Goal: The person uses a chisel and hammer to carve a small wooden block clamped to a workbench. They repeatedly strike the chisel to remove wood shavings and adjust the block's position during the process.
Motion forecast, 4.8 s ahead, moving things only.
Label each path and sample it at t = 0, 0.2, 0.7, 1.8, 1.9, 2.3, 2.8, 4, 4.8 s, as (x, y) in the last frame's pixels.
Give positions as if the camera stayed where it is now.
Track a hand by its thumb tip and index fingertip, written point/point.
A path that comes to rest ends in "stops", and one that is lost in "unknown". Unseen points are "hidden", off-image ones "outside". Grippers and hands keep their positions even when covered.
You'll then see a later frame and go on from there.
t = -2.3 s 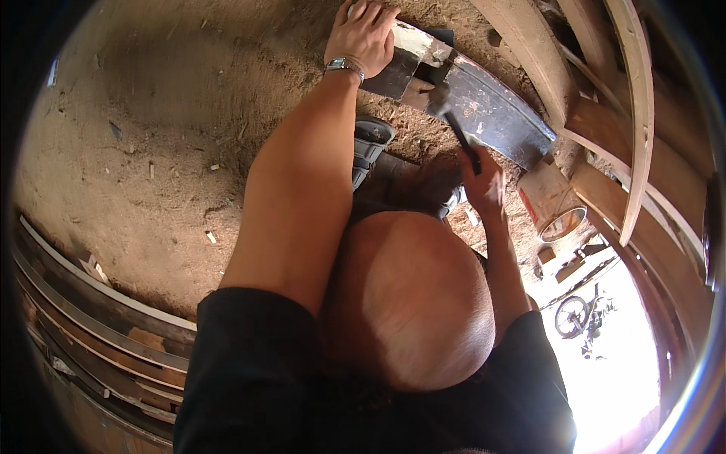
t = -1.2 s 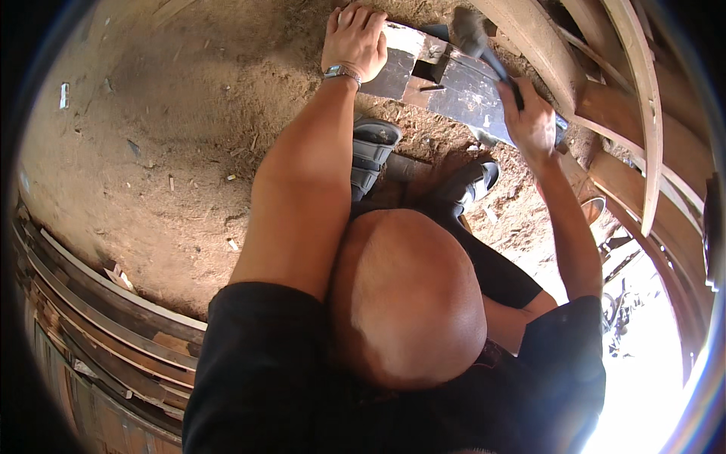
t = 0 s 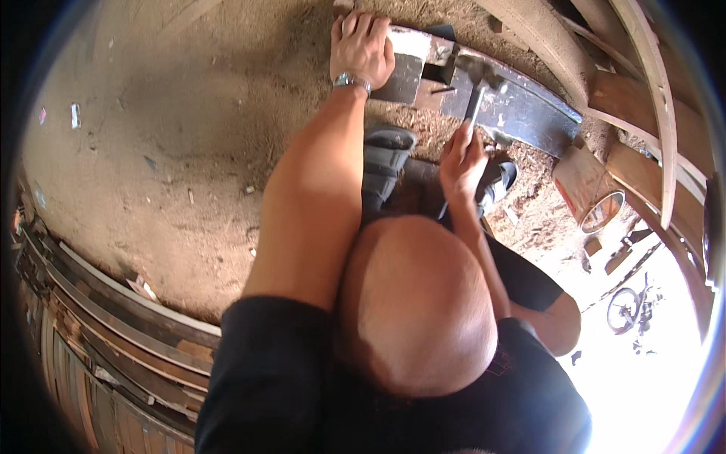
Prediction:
ball-peen hammer with black grip: (470, 120) (454, 129) (452, 122) (453, 112) (471, 118) (471, 100) (478, 119) (501, 98) (534, 44)
right hand: (463, 124)/(454, 135) (447, 132)/(435, 145) (448, 116)/(434, 125) (454, 104)/(440, 124) (472, 113)/(446, 129) (472, 87)/(449, 108) (475, 104)/(455, 115) (509, 86)/(480, 112) (524, 22)/(526, 60)

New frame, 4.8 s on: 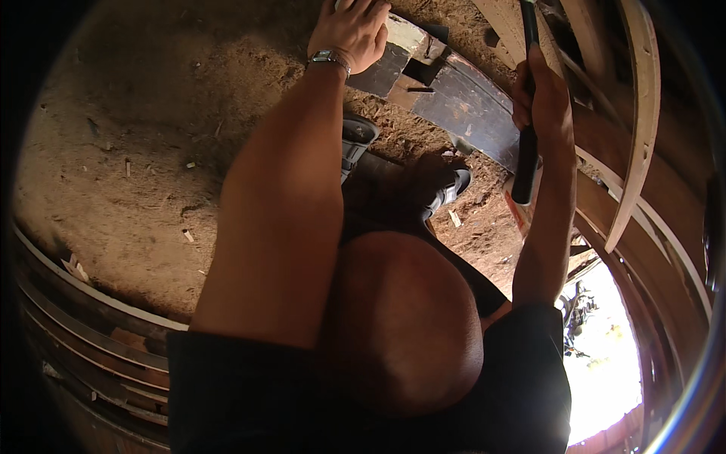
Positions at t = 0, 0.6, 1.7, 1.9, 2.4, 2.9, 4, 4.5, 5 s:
ball-peen hammer with black grip: (533, 70) (521, 74) (515, 81) (535, 54) (508, 93) (506, 95) (480, 110) (484, 122) (458, 121)
right hand: (531, 48)/(519, 82) (506, 55)/(512, 76) (495, 56)/(503, 90) (516, 39)/(517, 77) (497, 65)/(505, 93) (492, 74)/(503, 108) (475, 101)/(455, 115) (482, 110)/(453, 122) (432, 108)/(434, 122)

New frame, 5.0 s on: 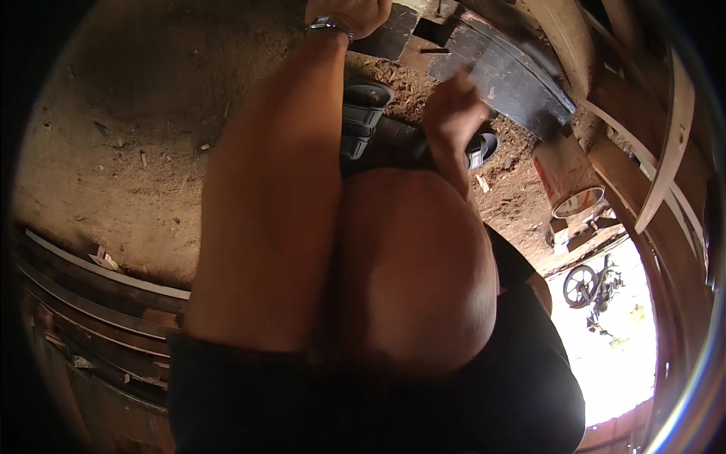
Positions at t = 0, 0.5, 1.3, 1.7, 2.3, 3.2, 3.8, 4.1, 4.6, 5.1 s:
ball-peen hammer with black grip: (471, 82) (448, 81) (451, 93) (436, 66) (492, 78) (451, 80) stops
right hand: (441, 70)/(446, 84) (430, 82)/(426, 96) (439, 77)/(412, 94) (422, 58)/(409, 78) (482, 68)/(470, 87) outside (434, 6)/outside (436, 8)/outside outside outside

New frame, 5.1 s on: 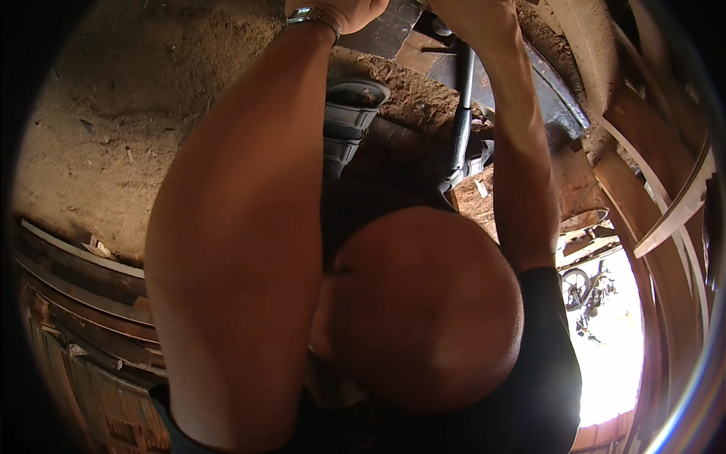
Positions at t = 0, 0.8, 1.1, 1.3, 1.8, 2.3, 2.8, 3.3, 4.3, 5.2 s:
ball-peen hammer with black grip: (465, 96) (471, 86) (477, 85) (471, 93) (472, 83) (455, 79) (454, 82) (500, 108) (554, 36) (558, 26)
right hand: outside (460, 73)/(499, 66) (460, 82)/(480, 88) (469, 85)/(454, 97) (469, 66)/(428, 90) (465, 65)/(424, 90) (450, 65)/(418, 86) (494, 91)/(451, 112) (540, 17)/(538, 17) (548, 26)/(539, 9)

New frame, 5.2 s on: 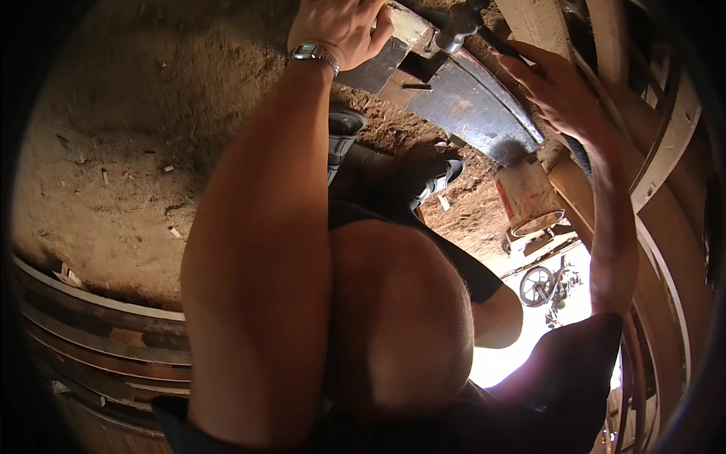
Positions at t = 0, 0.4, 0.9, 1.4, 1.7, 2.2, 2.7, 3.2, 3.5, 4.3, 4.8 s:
ball-peen hammer with black grip: (524, 68) (543, 61) (486, 115) (483, 157) (431, 125) (406, 117) (431, 135) (461, 144) (468, 141) stops
left hand: (387, 12)/outside (386, 12)/outside (385, 11)/outside (381, 8)/outside (378, 6)/outside (380, 5)/outside (366, 2)/outside (362, 3)/outside stops
right hand: (514, 62)/(505, 43) (527, 57)/(515, 42) (476, 99)/(472, 100) (477, 141)/(450, 146) (423, 119)/(409, 130) (403, 106)/(395, 119) (415, 114)/(412, 121) (456, 142)/(451, 143) (465, 132)/(487, 130) (423, 25)/(431, 21) (418, 23)/(428, 21)

